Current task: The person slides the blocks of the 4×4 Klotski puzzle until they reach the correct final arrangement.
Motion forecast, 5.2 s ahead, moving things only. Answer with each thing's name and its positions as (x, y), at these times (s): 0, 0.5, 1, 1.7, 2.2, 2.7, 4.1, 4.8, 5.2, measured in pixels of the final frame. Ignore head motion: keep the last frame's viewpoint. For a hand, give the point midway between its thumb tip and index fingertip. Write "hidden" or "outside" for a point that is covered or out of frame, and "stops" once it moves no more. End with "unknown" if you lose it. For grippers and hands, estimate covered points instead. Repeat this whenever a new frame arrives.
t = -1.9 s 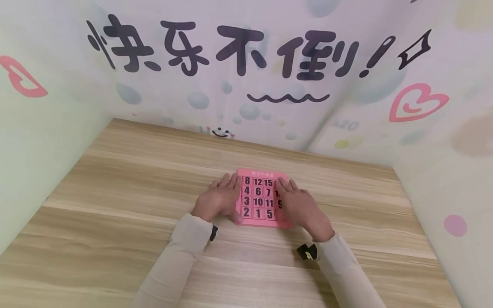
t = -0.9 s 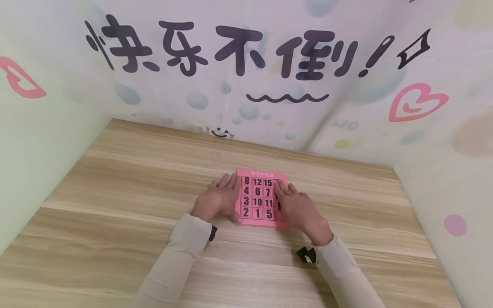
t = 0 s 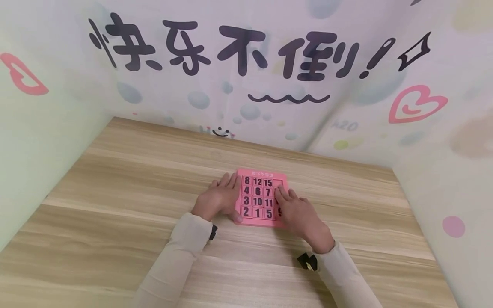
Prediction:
pink number 8 tile: (247, 181) (247, 181) (247, 181) (247, 180) (249, 180) (255, 181) stops
pink number 12 tile: (257, 181) (257, 181) (257, 181) (259, 181) (260, 181) (266, 182) stops
right hand: (277, 198) (276, 201) (272, 195) (247, 189) (248, 190) (254, 190) (259, 198) (250, 226) (249, 223)

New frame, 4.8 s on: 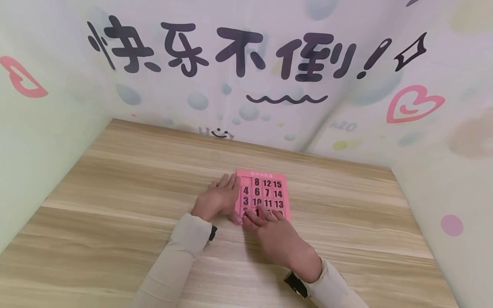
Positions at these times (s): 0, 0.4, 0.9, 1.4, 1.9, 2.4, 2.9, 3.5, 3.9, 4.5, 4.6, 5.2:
pink number 1 tile: (257, 212) (257, 212) (257, 212) (257, 212) (257, 212) (257, 212) (257, 212) (256, 214) (252, 214) (246, 213) stops
pink number 2 tile: (246, 211) (245, 208) (245, 203) stops
pink number 3 tile: (246, 201) (245, 198) (246, 193) stops
pink number 5 tile: (269, 213) (269, 213) (269, 213) (269, 213) (269, 213) (269, 213) (269, 213) (268, 215) (263, 214) (257, 213) stops
pink number 9 tile: (280, 214) (280, 214) hidden hidden hidden (280, 215) (280, 215) (279, 215) (275, 215) (269, 214) stops
right hand: (249, 226) (249, 223) (248, 216) (250, 214) (265, 213) (284, 220) (285, 225) (281, 225) (275, 225) (267, 223) (269, 218) (274, 197)

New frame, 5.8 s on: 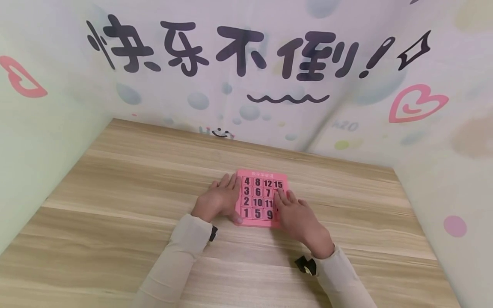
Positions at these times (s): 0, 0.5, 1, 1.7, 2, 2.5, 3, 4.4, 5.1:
pink number 8 tile: (257, 182) (257, 182) (257, 182) (257, 182) (257, 182) (257, 182) (257, 182) (267, 182) (268, 182)
pink number 12 tile: (268, 183) (268, 183) (268, 183) (268, 183) (268, 183) (269, 183) (278, 184) hidden (278, 184)
right hand: (276, 202) (277, 208) (277, 190) (278, 200) (274, 192) (268, 191) (278, 192) (256, 189) (258, 192)

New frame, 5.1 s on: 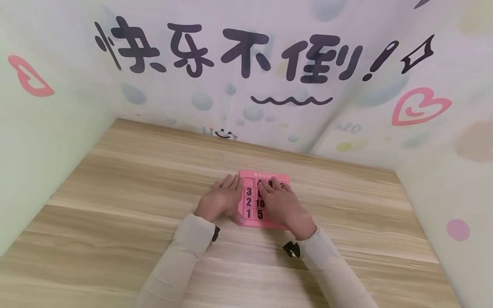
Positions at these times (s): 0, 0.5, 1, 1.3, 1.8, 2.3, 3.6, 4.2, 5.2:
pink number 1 tile: (249, 214) (249, 214) (249, 214) (249, 214) (249, 214) (250, 213) (250, 202) stops
pink number 2 tile: (249, 202) (249, 202) (249, 202) (249, 201) (249, 196) (250, 191) stops
pink number 3 tile: (249, 192) (249, 191) (249, 183) stops
right hand: (260, 193) (251, 205) (250, 195) (251, 204) unknown

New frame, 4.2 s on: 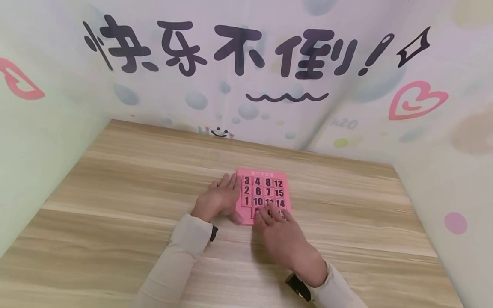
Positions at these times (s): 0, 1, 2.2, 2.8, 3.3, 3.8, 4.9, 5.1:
pink number 5 tile: (257, 212) (257, 212) (256, 212) (255, 212) (247, 212) stops
pink number 9 tile: (270, 213) (270, 213) (270, 213) (270, 213) (268, 213) (267, 214) (259, 213) (259, 213)
pink number 13 tile: (281, 214) (281, 214) (281, 214) (281, 214) (281, 214) (281, 214) (270, 214) (270, 214)
right hand: (259, 224) (264, 225) (255, 215) (260, 221) (256, 220) (270, 222) (273, 223) (278, 212)

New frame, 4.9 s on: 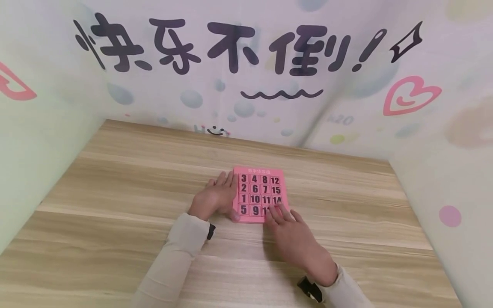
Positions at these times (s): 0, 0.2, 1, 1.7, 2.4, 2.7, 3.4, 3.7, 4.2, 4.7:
pink number 1 tile: (243, 198) (243, 198) (243, 198) (243, 198) (243, 198) (243, 198) (243, 193) (243, 188) stops
pink number 3 tile: (243, 178) (243, 178) (243, 178) (243, 178) (254, 179) stops
pink number 4 tile: (254, 179) (254, 179) (254, 179) (254, 179) (264, 179) stops
pink number 5 tile: (243, 210) (243, 210) (243, 210) (243, 210) (243, 210) (243, 210) (244, 204) (244, 199) stops
pink number 9 tile: (256, 210) (256, 210) (256, 210) (256, 210) (256, 210) (256, 210) (256, 210) (256, 210) (256, 210) (245, 210)
pink number 12 tile: (275, 181) (275, 181) (276, 188) hidden hidden hidden (276, 191) stops
pink number 13 tile: (267, 211) (267, 211) (267, 211) (267, 211) (267, 211) (267, 211) (267, 211) (267, 211) (267, 211) (256, 211)
pink number 14 tile: (277, 201) (277, 201) (277, 207) hidden hidden hidden hidden hidden (278, 212) (267, 212)
pink number 15 tile: (276, 190) (276, 190) (276, 197) hidden hidden hidden (277, 201) stops
right hand: (270, 221) (275, 209) (274, 193) (252, 186) (256, 187) (257, 190) (247, 219) (248, 213) (280, 221) (272, 225)

